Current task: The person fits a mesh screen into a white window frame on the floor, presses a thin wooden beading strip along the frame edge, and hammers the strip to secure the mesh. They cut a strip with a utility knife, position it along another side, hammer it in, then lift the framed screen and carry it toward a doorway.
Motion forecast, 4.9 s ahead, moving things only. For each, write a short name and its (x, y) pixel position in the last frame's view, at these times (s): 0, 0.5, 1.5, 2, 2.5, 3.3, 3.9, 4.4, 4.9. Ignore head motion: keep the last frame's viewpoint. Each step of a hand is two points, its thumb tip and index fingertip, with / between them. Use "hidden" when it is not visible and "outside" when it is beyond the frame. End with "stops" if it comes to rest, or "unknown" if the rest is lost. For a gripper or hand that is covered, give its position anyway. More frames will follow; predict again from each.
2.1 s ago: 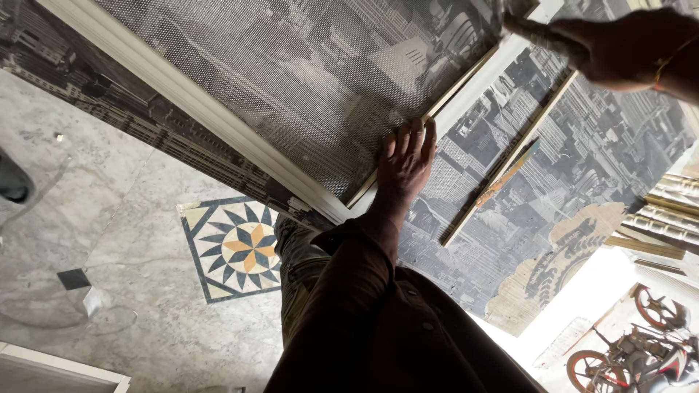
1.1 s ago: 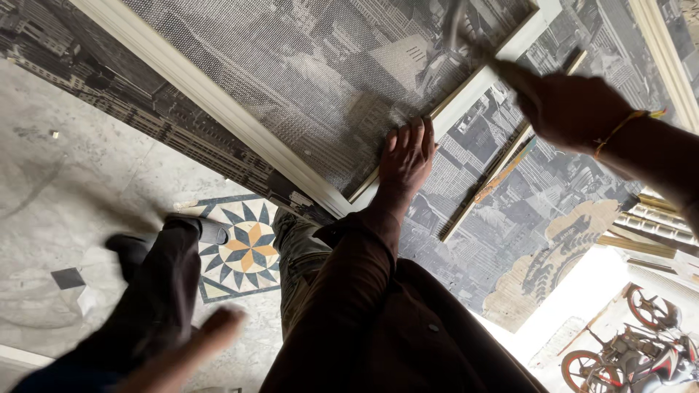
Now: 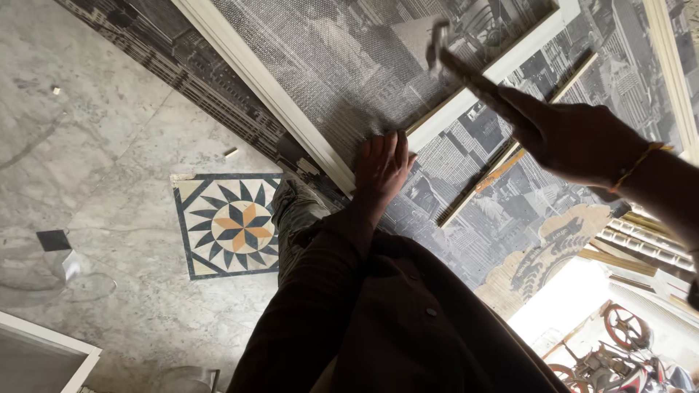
wooden-handled hammer: (486, 93) (467, 118) (432, 158) (408, 148) (464, 135) (454, 223) (477, 182) (532, 101) (530, 101)
white window frame with mesh: (355, 60) (359, 56) (379, 70) (380, 72) (374, 68) outside outside outside outside
left hand: (413, 154)/(398, 127) (410, 150)/(383, 121) (298, 97)/(294, 73) (303, 98)/(297, 73) (302, 101)/(296, 75) (393, 168)/(387, 143) (380, 183)/(391, 143) stops
right hand: (515, 136)/(506, 94) (494, 163)/(485, 118) (462, 192)/(445, 152) (437, 193)/(420, 147) (482, 208)/(487, 149) (441, 238)/(450, 231) (486, 179)/(468, 168) (562, 86)/(539, 84) (559, 79)/(536, 73)

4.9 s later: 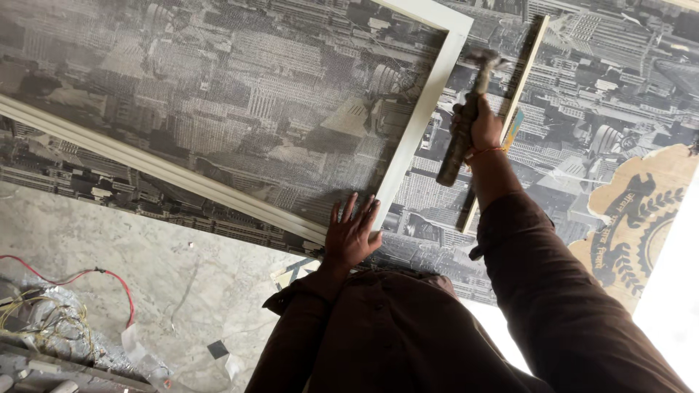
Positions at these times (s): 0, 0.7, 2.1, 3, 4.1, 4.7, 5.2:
wooden-handled hammer: (470, 109) (439, 226) (376, 300) (362, 286) (497, 215) (509, 220) (434, 229)
white window frame with mesh: (197, 87) (190, 77) (221, 86) (222, 87) (200, 71) (200, 87) (265, 123)
thin wooden beading strip: (509, 115) (509, 115) (509, 115) (509, 115) (509, 115) (516, 120) (406, 108)
left hand: (380, 233)/(376, 199) (378, 243)/(377, 205) (346, 258)/(361, 233) (349, 259)/(364, 240) (322, 248)/(318, 222) (287, 230)/(288, 207) (353, 255)/(355, 233)
right hand: (482, 81)/(460, 86) (442, 218)/(429, 216) (382, 297)/(397, 281) (353, 296)/(376, 283) (475, 214)/(498, 219) (485, 222)/(505, 224) (418, 234)/(436, 229)

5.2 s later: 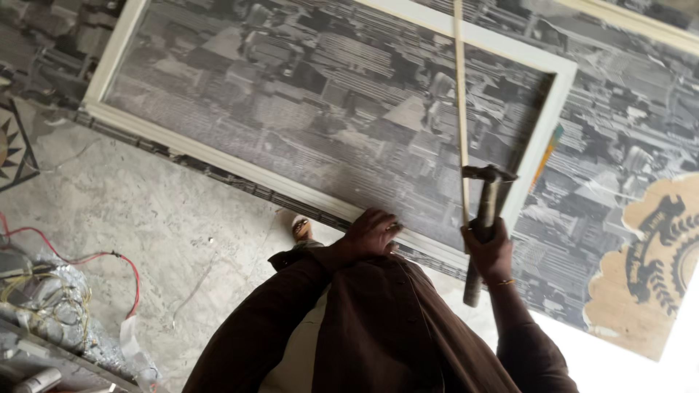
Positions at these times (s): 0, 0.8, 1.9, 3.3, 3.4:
wooden-handled hammer: (485, 218) (294, 161) (279, 85) (284, 104) (284, 104)
white window frame with mesh: (328, 120) (327, 96) (327, 96) (295, 85) (295, 83)
thin wooden beading strip: (462, 115) (97, 174) outside outside outside
left hand: (395, 246)/(399, 225) (143, 186)/(156, 183) outside outside outside
right hand: (462, 229)/(479, 227) (282, 172)/(292, 145) (252, 67)/(260, 64) outside outside

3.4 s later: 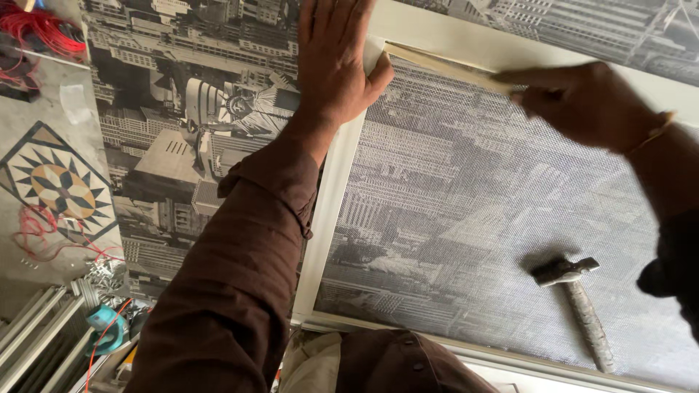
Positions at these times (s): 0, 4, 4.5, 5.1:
wooden-handled hammer: (581, 303) (581, 303) (574, 278) (414, 180)
white window frame with mesh: (535, 202) (497, 243) (515, 213) (520, 205)
thin wooden beading strip: (453, 69) (354, 217) (356, 192) (352, 182)
left hand: (380, 55)/outside (393, 146)/(362, 95) (366, 157)/(359, 117) (362, 158)/(358, 115)
right hand: (519, 104)/(503, 86) (550, 314)/(581, 312) (563, 297)/(597, 298) (394, 188)/(437, 146)

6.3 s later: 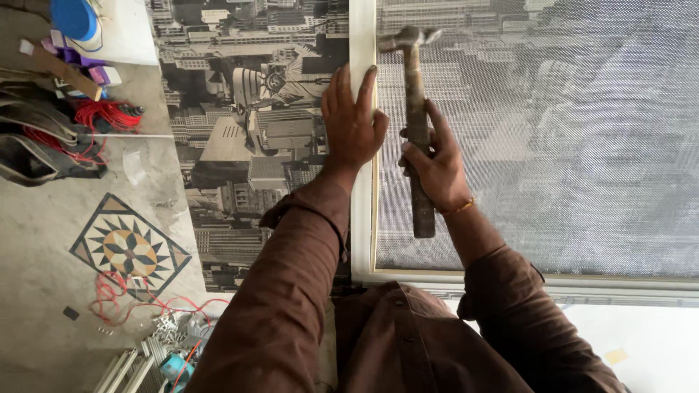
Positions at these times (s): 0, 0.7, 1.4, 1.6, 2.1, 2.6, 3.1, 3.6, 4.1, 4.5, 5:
wooden-handled hammer: (416, 115) (405, 162) (405, 216) (416, 218) (423, 258) (390, 266) (411, 307) (394, 320) (397, 315) (436, 357) (407, 327)
white window frame with mesh: (546, 136) (547, 138) (544, 167) (537, 172) (535, 188) (520, 201) (519, 213) (507, 218) (507, 224) (521, 232) (529, 231)
thin wooden beading strip: (376, 136) (373, 141) (373, 169) (372, 166) (372, 189) (364, 176) (364, 174) (363, 183) stops
left hand: (374, 110)/(370, 67) (376, 132)/(345, 99) (378, 190)/(345, 161) (375, 189)/(343, 161) (371, 185)/(344, 167) (377, 185)/(353, 175) (371, 192)/(342, 181) (370, 218)/(335, 195) (366, 218)/(334, 195) (369, 225)/(344, 224) (359, 214)/(343, 178)
right hand: (404, 148)/(425, 103) (397, 193)/(418, 150) (397, 242)/(420, 205) (406, 239)/(434, 205) (407, 282)/(434, 248) (380, 295)/(404, 260) (397, 329)/(421, 293) (388, 340)/(403, 300) (386, 338)/(405, 299) (419, 389)/(435, 340) (388, 348)/(405, 328)

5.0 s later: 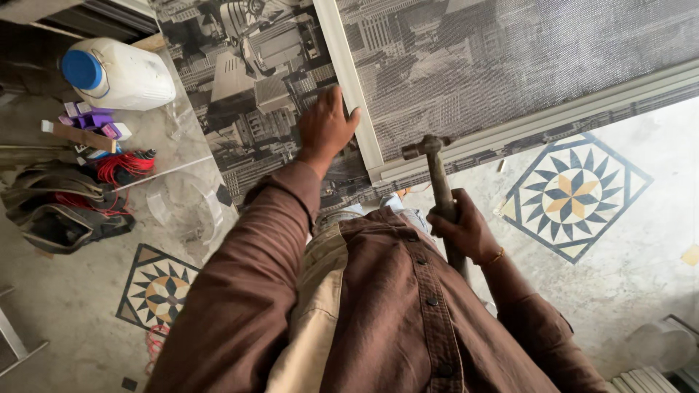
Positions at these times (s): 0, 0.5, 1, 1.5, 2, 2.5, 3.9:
wooden-handled hammer: (441, 194) (403, 175) (399, 180) (407, 155) (375, 91) (393, 89) (373, 9)
white window frame with mesh: (519, 55) (491, 75) (478, 81) (480, 58) (457, 30) (451, 22) outside
left hand: (363, 111)/(340, 86) (355, 152)/(372, 114) (358, 158)/(376, 120) (350, 136)/(363, 88) (333, 92)/(348, 36) (332, 92)/(345, 37) (309, 34)/outside
right hand: (430, 216)/(440, 200) (394, 202)/(410, 167) (392, 196)/(398, 162) (397, 171)/(419, 140) (368, 114)/(383, 76) (382, 111)/(406, 76) (364, 35)/outside

